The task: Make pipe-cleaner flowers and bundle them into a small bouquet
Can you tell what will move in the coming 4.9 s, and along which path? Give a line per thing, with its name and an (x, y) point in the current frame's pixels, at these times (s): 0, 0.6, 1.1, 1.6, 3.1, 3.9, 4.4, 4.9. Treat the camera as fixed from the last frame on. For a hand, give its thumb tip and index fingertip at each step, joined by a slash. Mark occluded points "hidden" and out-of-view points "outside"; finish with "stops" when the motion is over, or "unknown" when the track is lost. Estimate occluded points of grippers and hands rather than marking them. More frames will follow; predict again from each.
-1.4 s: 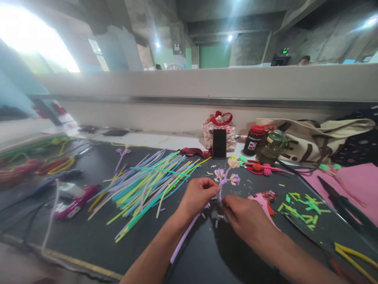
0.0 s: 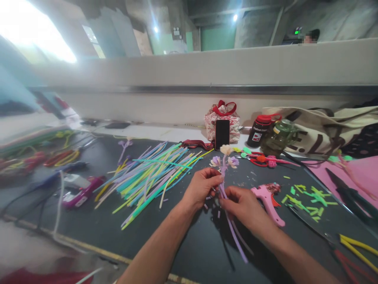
purple and cream pipe-cleaner flower bouquet: (223, 173) (221, 172) (221, 174) (228, 180) (228, 194) (238, 204) (221, 192) (222, 177)
left hand: (226, 177)/(221, 178) (222, 182)/(218, 178) (222, 180)/(218, 182) (226, 185)/(220, 186) (226, 195)/(223, 201) (229, 204)/(224, 205) (226, 194)/(221, 198) (220, 181)/(215, 188)
right hand: (222, 201)/(221, 204) (232, 194)/(233, 201) (234, 196)/(235, 204) (232, 201)/(235, 210) (240, 198)/(238, 203) (230, 199)/(234, 207) (229, 193)/(228, 198) (230, 193)/(230, 201)

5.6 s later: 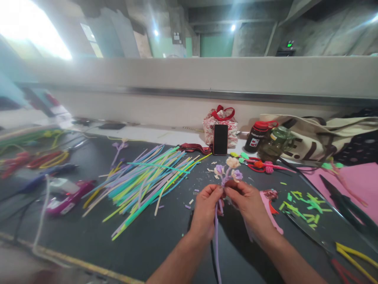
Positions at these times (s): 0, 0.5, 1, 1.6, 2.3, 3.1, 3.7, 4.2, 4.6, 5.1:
purple and cream pipe-cleaner flower bouquet: (224, 181) (224, 189) (222, 190) (221, 194) (215, 193) (215, 193) (216, 210) (221, 214) (220, 215) (217, 193)
left hand: (225, 188)/(224, 193) (231, 199)/(226, 199) (229, 197)/(226, 201) (228, 205)/(225, 206) (222, 197)/(217, 196) (222, 198)/(217, 196) (220, 207)/(223, 206) (226, 215)/(226, 220) (223, 219)/(223, 221) (223, 187)/(221, 188)
right hand: (225, 189)/(223, 189) (231, 198)/(237, 205) (229, 201)/(231, 206) (230, 206)/(234, 212) (225, 198)/(225, 204) (224, 198)/(225, 205) (227, 206)/(228, 209) (234, 208)/(236, 221) (240, 213)/(235, 214) (230, 194)/(232, 203)

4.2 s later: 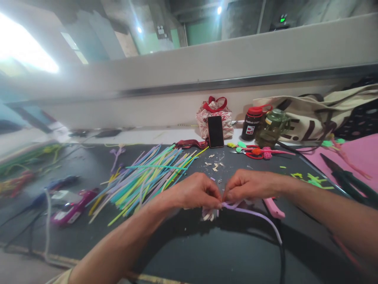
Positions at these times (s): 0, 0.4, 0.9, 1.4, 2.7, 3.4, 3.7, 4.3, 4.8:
purple and cream pipe-cleaner flower bouquet: (216, 206) (216, 207) (211, 185) (222, 198) (214, 205) (215, 191) (219, 195) (211, 195) (217, 213)
left hand: (221, 206)/(222, 211) (219, 210)/(220, 212) (215, 178)/(214, 180) (221, 200)/(224, 202) (217, 194)/(216, 200) (218, 184)/(221, 185) (220, 186)/(223, 189) (221, 186)/(219, 189) (229, 214)/(230, 213)
right hand: (229, 198)/(232, 211) (236, 202)/(231, 204) (224, 185)/(227, 193) (229, 187)/(229, 194) (232, 193)/(226, 197) (227, 190)/(227, 198) (232, 190)/(232, 195) (230, 188)/(230, 198) (234, 190)/(237, 196)

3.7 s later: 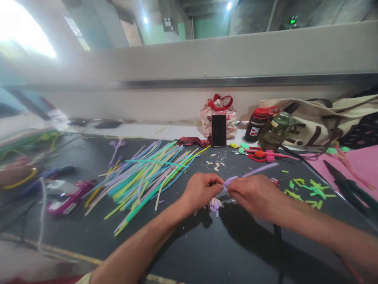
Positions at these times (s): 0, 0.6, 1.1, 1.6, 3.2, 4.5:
purple and cream pipe-cleaner flower bouquet: (220, 196) (213, 196) (218, 214) (215, 196) (216, 221) (207, 212)
left hand: (221, 187)/(225, 190) (224, 188)/(221, 191) (231, 216)/(232, 216) (225, 188)/(223, 189) (231, 208)/(231, 211) (229, 195)/(230, 197)

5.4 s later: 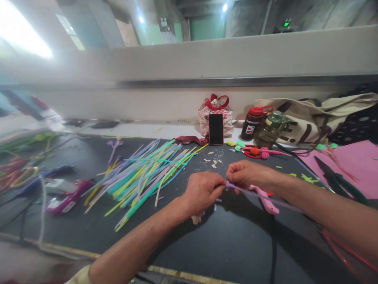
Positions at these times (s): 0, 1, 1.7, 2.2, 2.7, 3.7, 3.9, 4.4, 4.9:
purple and cream pipe-cleaner flower bouquet: (210, 201) (209, 188) (220, 186) (217, 179) (203, 193) (205, 194) (219, 181) (219, 158) (219, 157)
left hand: (223, 186)/(227, 189) (222, 170)/(222, 177) (226, 187)/(228, 187) (226, 171)/(228, 174) (227, 178)/(226, 178) (228, 178)/(227, 181) (227, 180)/(230, 183) (223, 173)/(227, 173) (220, 169)/(224, 175)
right hand: (229, 179)/(231, 182) (226, 172)/(227, 180) (230, 184)/(235, 191) (229, 173)/(227, 180) (235, 175)/(230, 178) (232, 177)/(233, 180) (233, 181)/(238, 190) (235, 168)/(237, 177) (224, 187)/(223, 196)

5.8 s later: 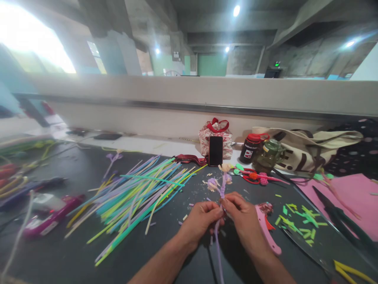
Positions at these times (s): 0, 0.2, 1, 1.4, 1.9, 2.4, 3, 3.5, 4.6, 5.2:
purple and cream pipe-cleaner flower bouquet: (223, 194) (214, 196) (219, 206) (221, 207) (208, 192) (211, 194) (210, 197) (213, 198) (204, 193) (227, 182)
left hand: (225, 209)/(223, 215) (217, 200)/(217, 200) (220, 210)/(219, 216) (221, 212)/(220, 216) (211, 197)/(210, 198) (214, 201)/(209, 202) (213, 202)/(209, 208) (212, 204)/(209, 210) (208, 194)/(205, 196) (197, 191)/(195, 183)
right hand: (223, 200)/(221, 206) (218, 205)/(216, 211) (227, 208)/(223, 192) (228, 208)/(226, 196) (222, 209)/(221, 202) (209, 215)/(210, 227) (226, 201)/(229, 184) (220, 188)/(221, 181) (206, 211)/(208, 224) (227, 203)/(225, 208)

